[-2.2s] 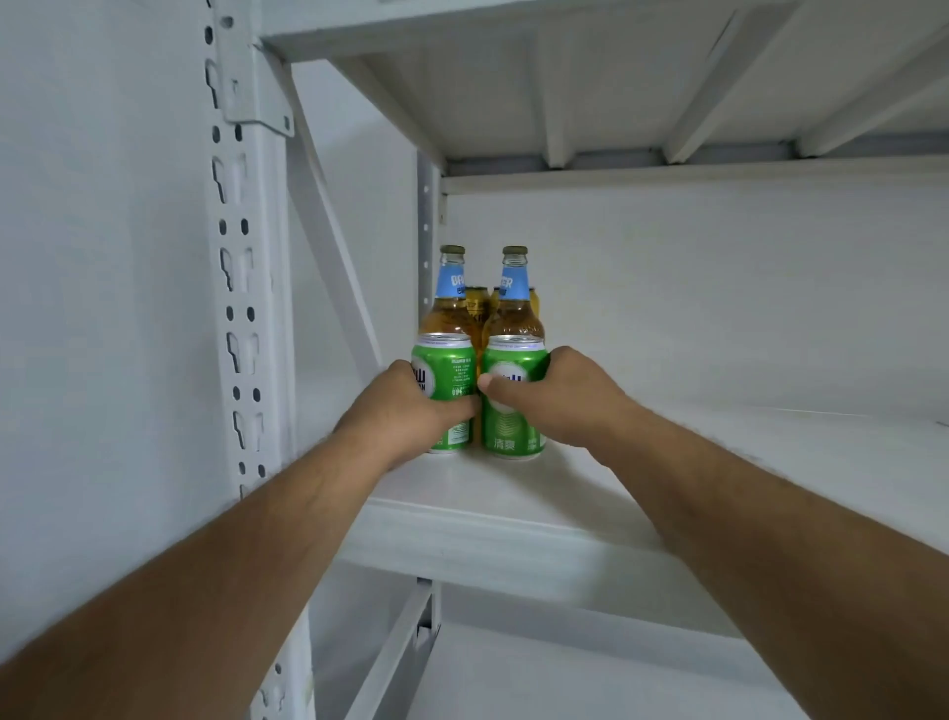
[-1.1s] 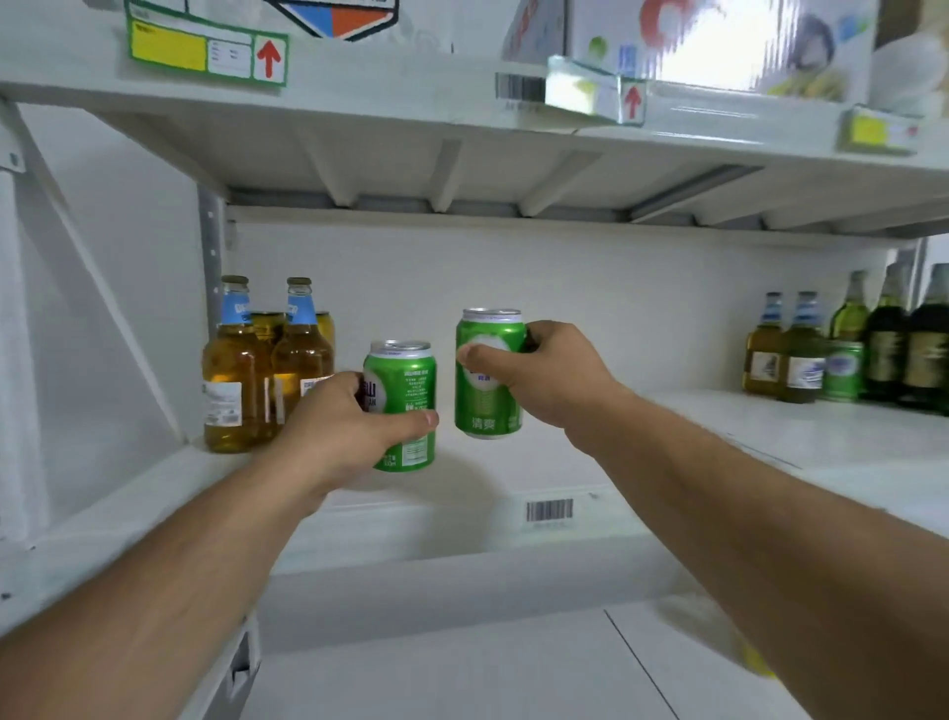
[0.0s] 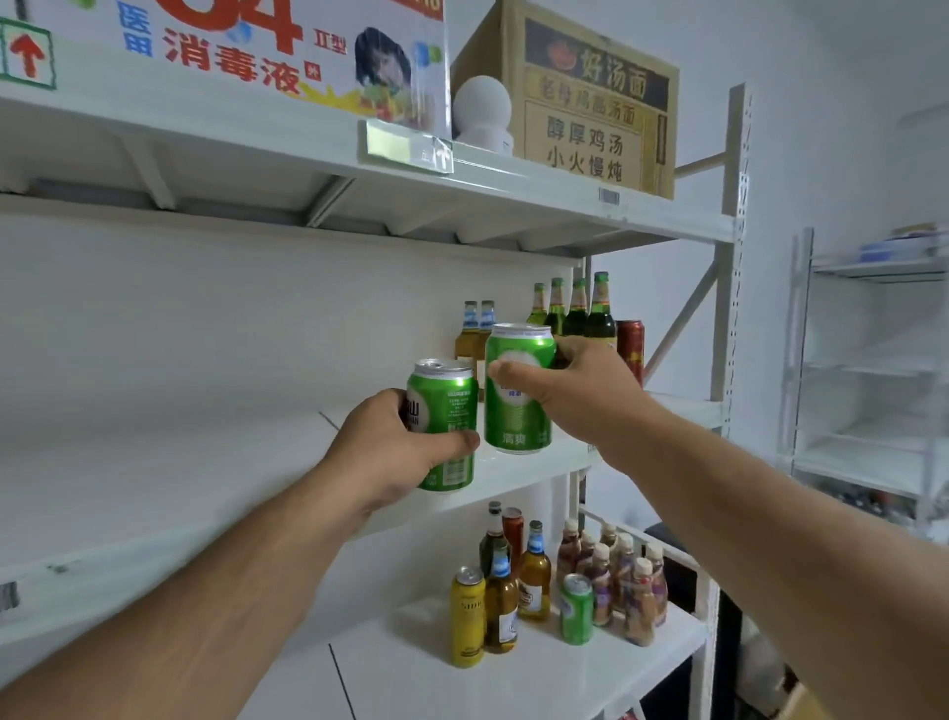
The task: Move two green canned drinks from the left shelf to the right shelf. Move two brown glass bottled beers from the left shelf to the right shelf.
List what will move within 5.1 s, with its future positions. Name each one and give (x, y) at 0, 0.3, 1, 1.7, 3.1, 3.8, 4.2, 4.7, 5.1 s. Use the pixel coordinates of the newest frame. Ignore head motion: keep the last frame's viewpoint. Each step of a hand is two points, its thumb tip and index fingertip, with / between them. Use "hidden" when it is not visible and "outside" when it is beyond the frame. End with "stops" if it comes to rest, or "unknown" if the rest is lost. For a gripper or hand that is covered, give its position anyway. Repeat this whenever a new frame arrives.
green drink can: (442, 423) (491, 389) (560, 365) (539, 368) (562, 369) (594, 372) (593, 371) (601, 370) hidden
green drink can: (519, 387) (550, 368) (580, 354) (547, 369) (566, 357) (566, 357) (566, 357) (566, 357) hidden
left hand: (477, 436)/(450, 415) (517, 401)/(498, 387) (561, 378)/(545, 364) (536, 386)/(522, 373) (559, 387)/(539, 372) (595, 386)/(558, 374) (587, 385)/(558, 372) (523, 409)/(472, 380) (413, 482)/(332, 439)
right hand: (493, 366)/(507, 365) (528, 350)/(540, 352) (566, 344)/(570, 343) (533, 359)/(542, 360) (564, 374)/(563, 367) (609, 385)/(604, 380) (619, 386)/(627, 373) (559, 405)/(526, 380) (463, 454)/(409, 418)

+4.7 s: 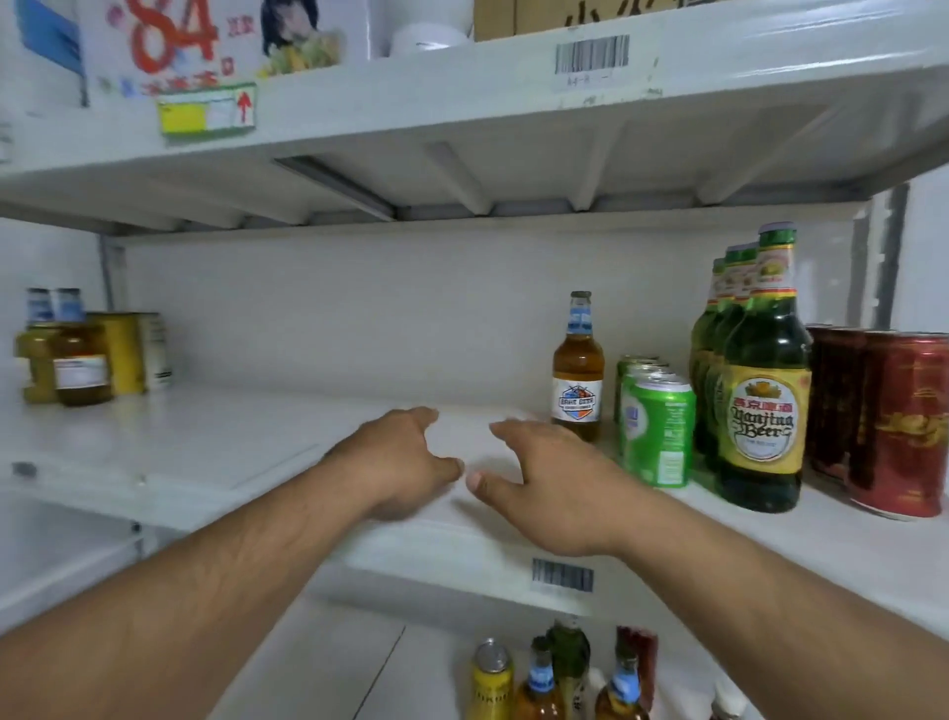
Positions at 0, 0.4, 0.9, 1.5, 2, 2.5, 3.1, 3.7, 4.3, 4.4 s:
amber beer bottle with blue neck label: (37, 355) (37, 355) (37, 355) (37, 355) (37, 355) (37, 355) (52, 353) (53, 353) (63, 349) (69, 350)
amber beer bottle with blue neck label: (79, 356) (79, 356) (79, 356) (79, 356) (79, 356) (79, 356) (70, 352) (92, 354) (103, 338) (104, 336)
left hand: (465, 458)/(433, 400) (125, 494)/(107, 426) outside outside outside outside (49, 371)/(48, 357) (53, 373)/(60, 360) (50, 370)/(68, 354) (51, 372)/(74, 356)
right hand: (465, 469)/(489, 417) (140, 483)/(203, 426) outside outside outside/(34, 380) outside/(49, 368) (43, 340)/(58, 342) (56, 343)/(92, 346) (57, 327)/(106, 328) (55, 323)/(109, 323)

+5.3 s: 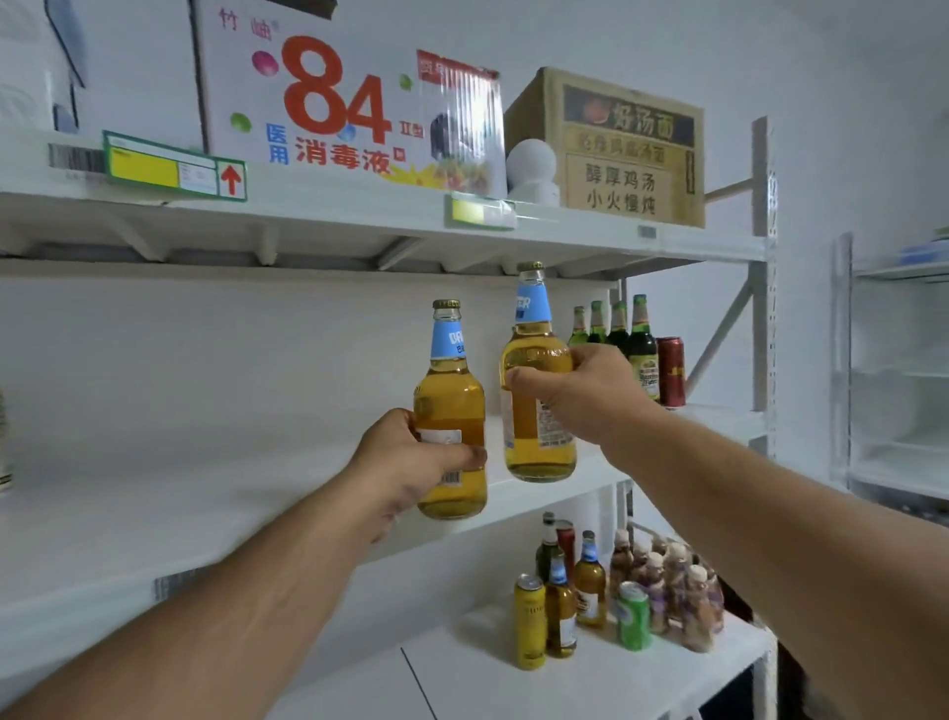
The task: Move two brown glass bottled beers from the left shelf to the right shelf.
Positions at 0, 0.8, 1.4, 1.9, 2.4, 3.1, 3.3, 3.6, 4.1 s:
amber beer bottle with blue neck label: (449, 422) (564, 393) (558, 381) (553, 369) (550, 379) (557, 379) (562, 375) (562, 378) (609, 373)
amber beer bottle with blue neck label: (537, 384) (620, 369) (588, 364) (572, 374) (565, 377) (564, 376) (568, 375) (585, 367) (585, 367)
left hand: (490, 449)/(452, 426) (593, 416)/(559, 401) (572, 398)/(541, 387) (561, 388)/(534, 381) (557, 398)/(526, 391) (564, 399)/(529, 393) (573, 393)/(529, 389) (568, 400)/(533, 391) (601, 398)/(575, 387)
right hand: (505, 373)/(527, 371) (597, 360)/(612, 361) (570, 358)/(578, 360) (553, 371)/(559, 369) (544, 375)/(551, 374) (543, 373)/(547, 371) (547, 375)/(551, 370) (578, 387)/(580, 375) (630, 393)/(619, 365)

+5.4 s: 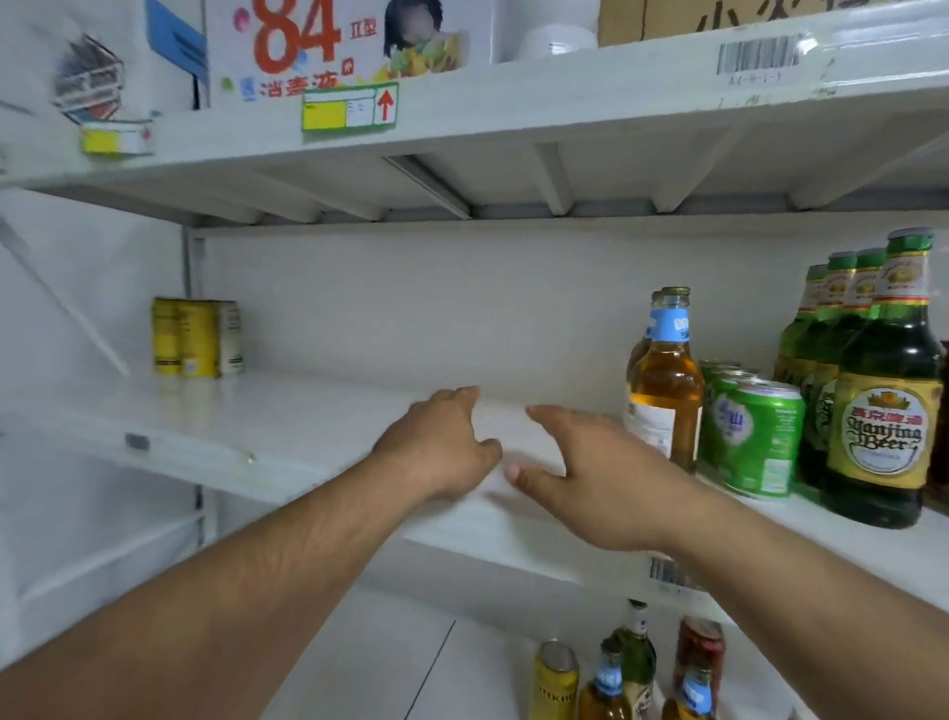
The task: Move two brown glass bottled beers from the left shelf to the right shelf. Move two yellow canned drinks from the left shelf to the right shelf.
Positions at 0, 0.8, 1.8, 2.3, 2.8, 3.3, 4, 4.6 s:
tall yellow can: (197, 338) (197, 338) (197, 338) (197, 338) (197, 338) (194, 338) (201, 339) (202, 317)
left hand: (499, 433)/(475, 373) (68, 452)/(67, 399) (89, 382)/(82, 350) (123, 368)/(117, 334) (131, 343)/(134, 324) (173, 343)/(173, 332) (179, 349)/(184, 337) (172, 334)/(175, 323)
right hand: (502, 458)/(522, 390) (97, 437)/(177, 391) (119, 377)/(170, 349) (146, 366)/(191, 342) (147, 342)/(187, 334) (170, 334)/(199, 335) (176, 335)/(201, 334) (176, 311)/(198, 310)

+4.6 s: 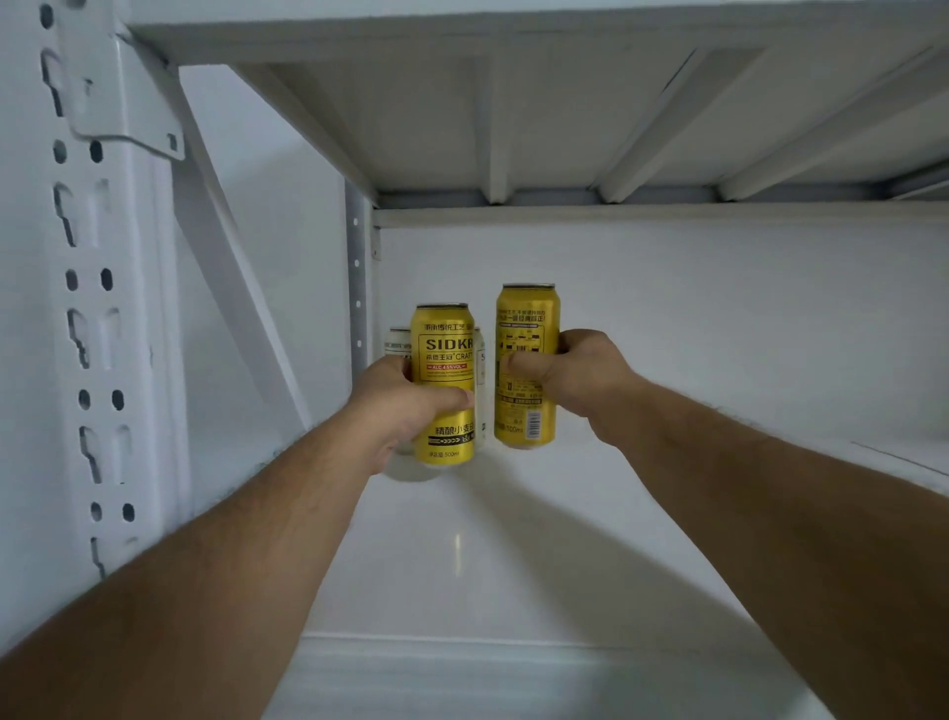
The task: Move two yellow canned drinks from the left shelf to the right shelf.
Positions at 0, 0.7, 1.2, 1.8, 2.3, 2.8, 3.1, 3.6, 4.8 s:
tall yellow can: (443, 384) (791, 406) outside outside outside outside outside outside outside
tall yellow can: (526, 365) (904, 362) outside outside outside outside outside outside hidden
left hand: (475, 402)/(453, 379) (837, 437)/(772, 396) outside outside outside outside outside outside outside
right hand: (505, 358)/(520, 353) (912, 350)/(912, 347) outside outside outside outside outside outside outside

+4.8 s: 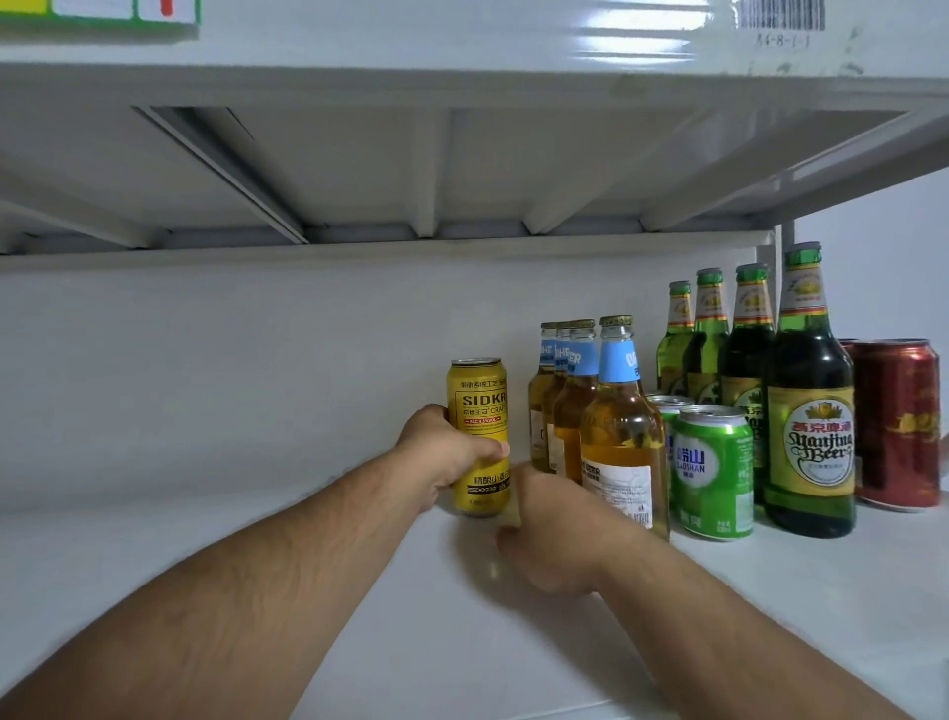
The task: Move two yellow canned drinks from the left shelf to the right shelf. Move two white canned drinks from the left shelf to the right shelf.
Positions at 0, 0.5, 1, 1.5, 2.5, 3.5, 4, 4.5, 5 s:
left hand: (513, 454)/(479, 428) (521, 448)/(485, 425) (515, 454)/(461, 426) (428, 511)/(401, 447) outside outside outside outside outside
right hand: (502, 529)/(497, 499) (506, 531)/(497, 501) (507, 535)/(502, 497) (460, 534)/(468, 491) outside outside outside outside outside

